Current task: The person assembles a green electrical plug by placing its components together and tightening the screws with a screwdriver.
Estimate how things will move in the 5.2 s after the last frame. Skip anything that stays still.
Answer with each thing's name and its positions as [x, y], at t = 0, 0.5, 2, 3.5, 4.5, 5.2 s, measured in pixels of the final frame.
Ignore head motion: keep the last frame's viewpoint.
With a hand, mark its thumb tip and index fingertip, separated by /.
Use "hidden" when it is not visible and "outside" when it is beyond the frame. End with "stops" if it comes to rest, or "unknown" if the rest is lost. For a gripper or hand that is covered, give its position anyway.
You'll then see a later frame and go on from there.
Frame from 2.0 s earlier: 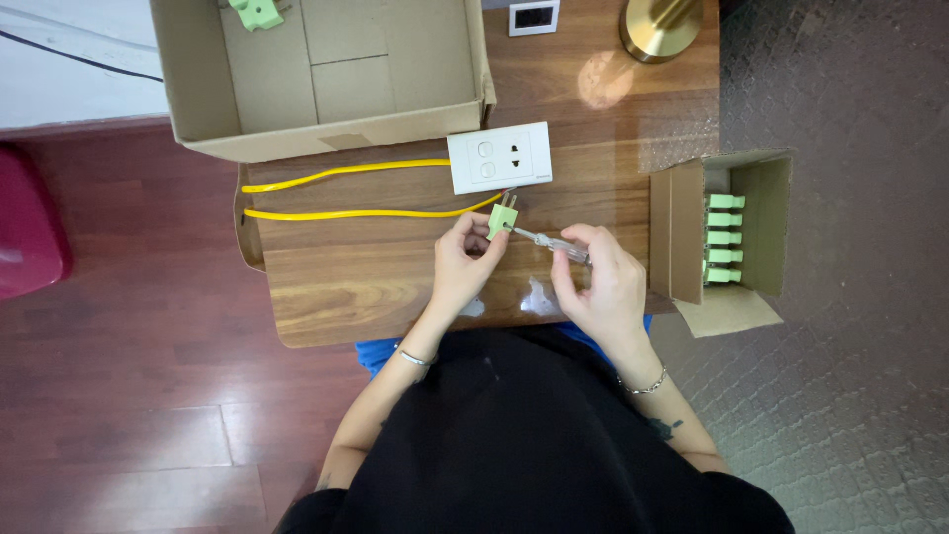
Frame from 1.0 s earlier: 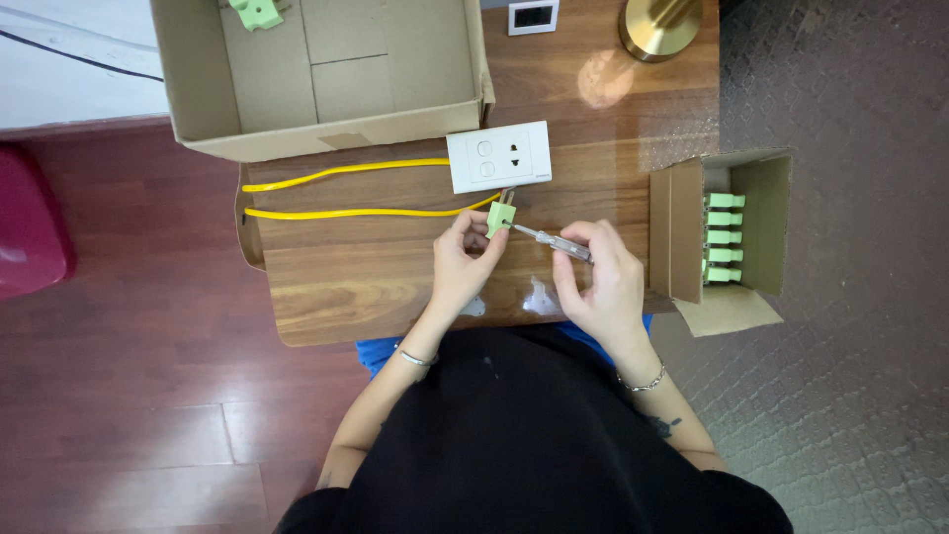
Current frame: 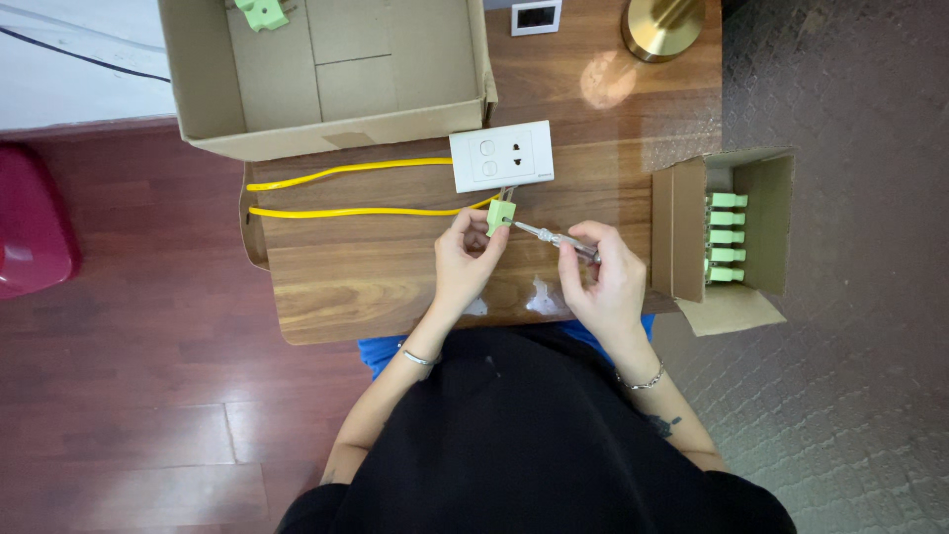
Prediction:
right hand: [566, 246]/[571, 234] [567, 246]/[575, 241] [565, 250]/[568, 246] [544, 245]/[566, 250] [553, 248]/[572, 251] [555, 255]/[563, 245]

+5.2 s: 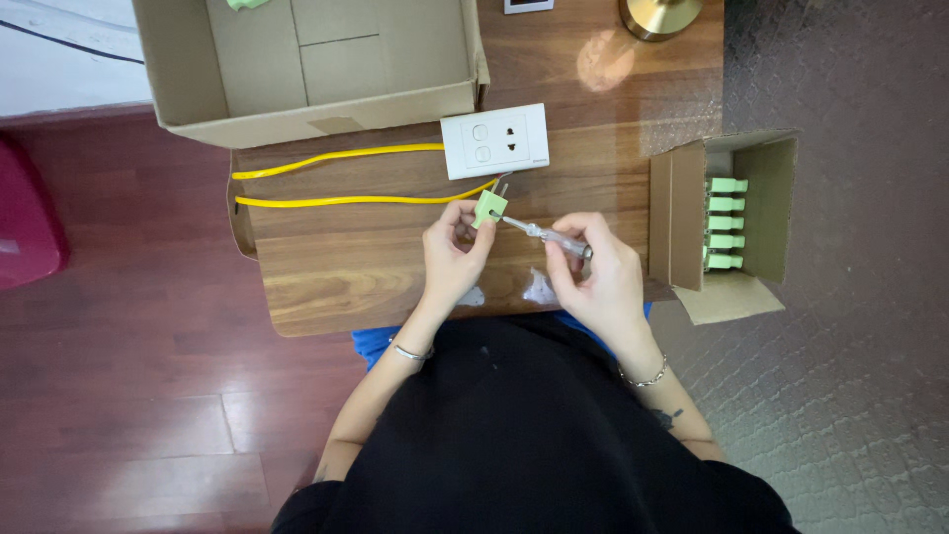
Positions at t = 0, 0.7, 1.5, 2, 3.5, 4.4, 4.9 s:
green two-pin plug: [489, 208] [492, 208] [492, 208] [620, 190] hidden hidden hidden
clear-handled screwdriver: [544, 233] [542, 234] [586, 176] [570, 146] [580, 164] stops
green two-pin plug: [249, 3] [249, 3] [249, 3] [249, 3] [249, 3] outside outside
left hand: [488, 222]/[484, 212] [489, 222]/[487, 211] [492, 214]/[487, 211] [613, 213]/[614, 186] [716, 187]/[724, 184] unknown
right hand: [550, 244]/[558, 233] [545, 240]/[557, 238] [586, 196]/[600, 195] [566, 196]/[594, 172] [577, 182]/[591, 178] stops

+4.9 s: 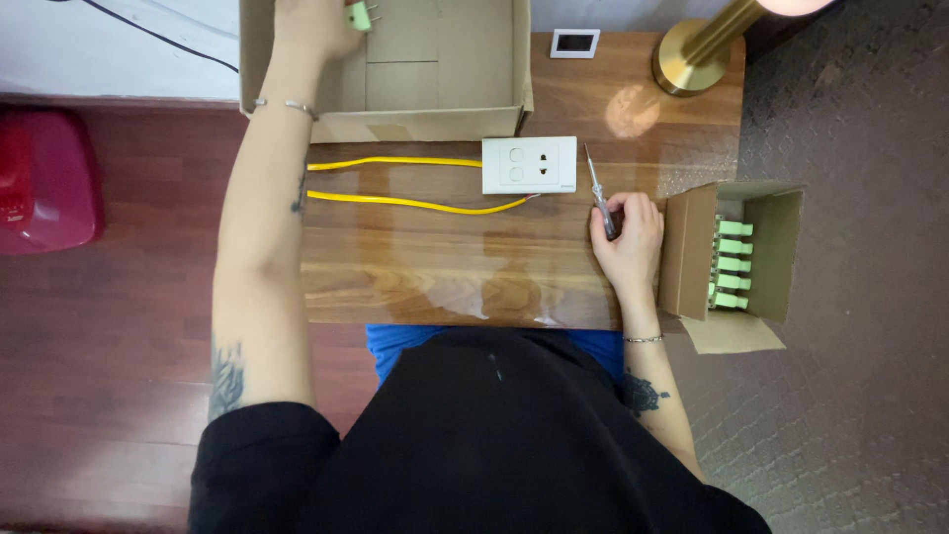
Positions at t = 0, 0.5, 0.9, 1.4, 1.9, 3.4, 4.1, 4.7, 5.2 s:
clear-handled screwdriver: [598, 193] [597, 195] [596, 195] [596, 194] [596, 194] [561, 218] [540, 227] [543, 220] [548, 221]
green two-pin plug: [359, 16] [499, 181] [524, 236] stops
left hand: [356, 28]/[350, 14] [494, 200]/[492, 170] [528, 250]/[521, 226] [531, 243]/[528, 219] [536, 243]/[531, 218] [533, 242]/[525, 222] stops
right hand: [598, 213]/[610, 212] [595, 216]/[607, 211] [594, 216]/[606, 210] [591, 214]/[605, 205] [595, 212]/[610, 211] [540, 210]/[561, 208] [521, 224]/[532, 222] [538, 225]/[527, 205] [546, 220]/[529, 214]

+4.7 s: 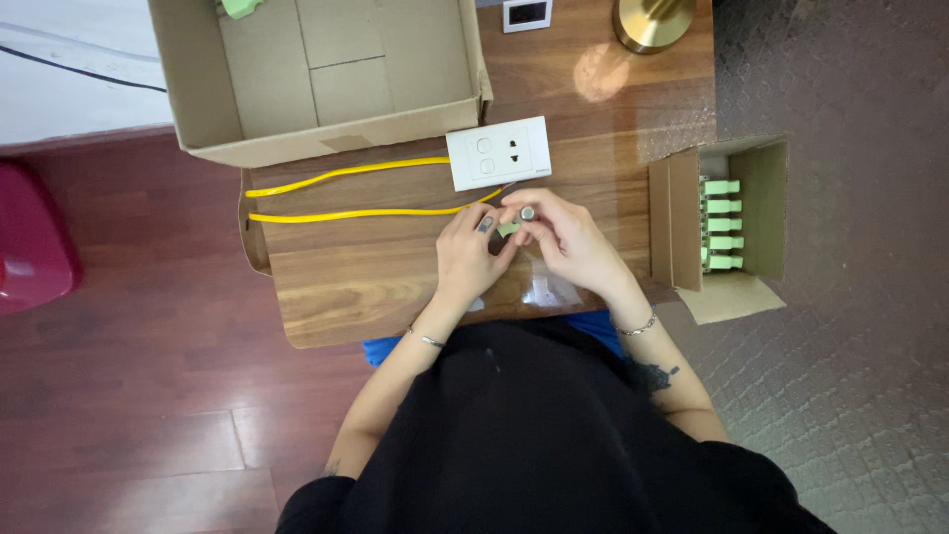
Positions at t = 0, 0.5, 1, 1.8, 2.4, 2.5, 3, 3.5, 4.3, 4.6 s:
right hand: [520, 221]/[505, 203] [527, 215]/[509, 211] [507, 246]/[518, 217] [511, 243]/[526, 219] [531, 221]/[503, 200] [525, 234]/[507, 190] [513, 229]/[511, 213] [509, 238]/[519, 211] [503, 251]/[513, 224] [508, 239]/[513, 221]

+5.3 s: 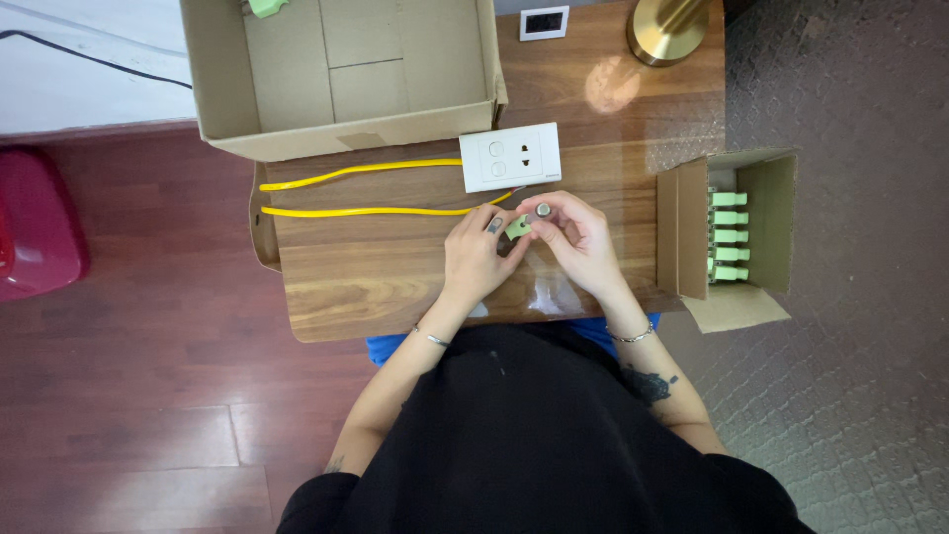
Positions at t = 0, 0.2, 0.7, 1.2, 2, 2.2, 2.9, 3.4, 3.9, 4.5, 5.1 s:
clear-handled screwdriver: [540, 212] [542, 213] [589, 206] [605, 176] [606, 167] stops
green plug cover: hidden hidden hidden hidden hidden hidden hidden hidden [520, 238] [520, 239] [535, 209]
left hand: [526, 237]/[518, 218] [526, 236]/[518, 218] [527, 236]/[518, 217] [527, 235]/[518, 218] [523, 239]/[517, 211] [519, 239]/[513, 212] [517, 253]/[512, 231] stops
right hand: [531, 223]/[522, 203] [534, 220]/[527, 202] [588, 207]/[591, 188] [608, 198]/[614, 200] [584, 212]/[574, 205] [560, 219]/[551, 210] [558, 219]/[553, 201] [534, 244]/[532, 223] [528, 252]/[526, 226] [530, 253]/[526, 227] [543, 220]/[543, 199]

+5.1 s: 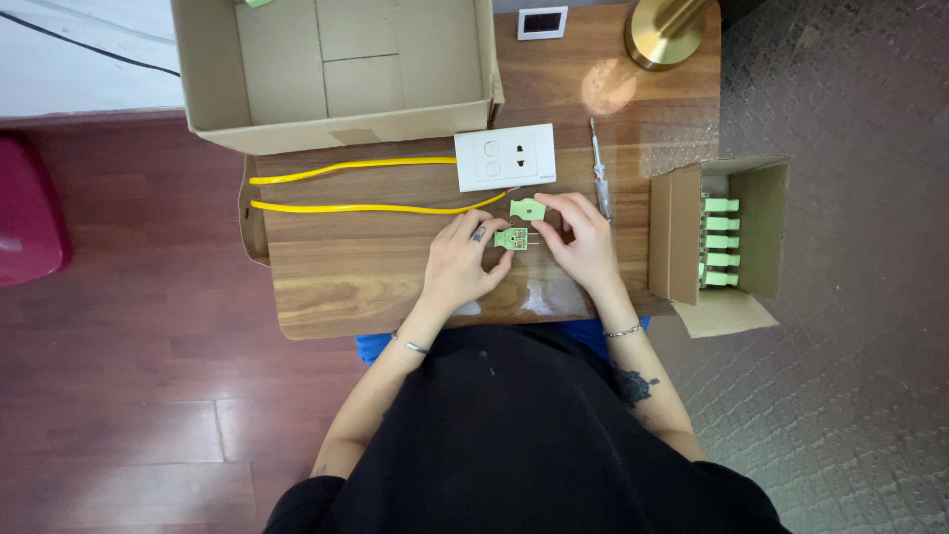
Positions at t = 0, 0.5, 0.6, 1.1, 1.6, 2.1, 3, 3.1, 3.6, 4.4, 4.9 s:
right hand: [535, 221]/[536, 199] [538, 218]/[528, 207] [538, 219]/[527, 207] [539, 220]/[524, 213] [547, 216]/[539, 209] [551, 221]/[544, 213] [538, 230]/[537, 230] [538, 231]/[537, 231] [550, 228]/[550, 228] [536, 241]/[536, 236] [533, 244]/[533, 240]

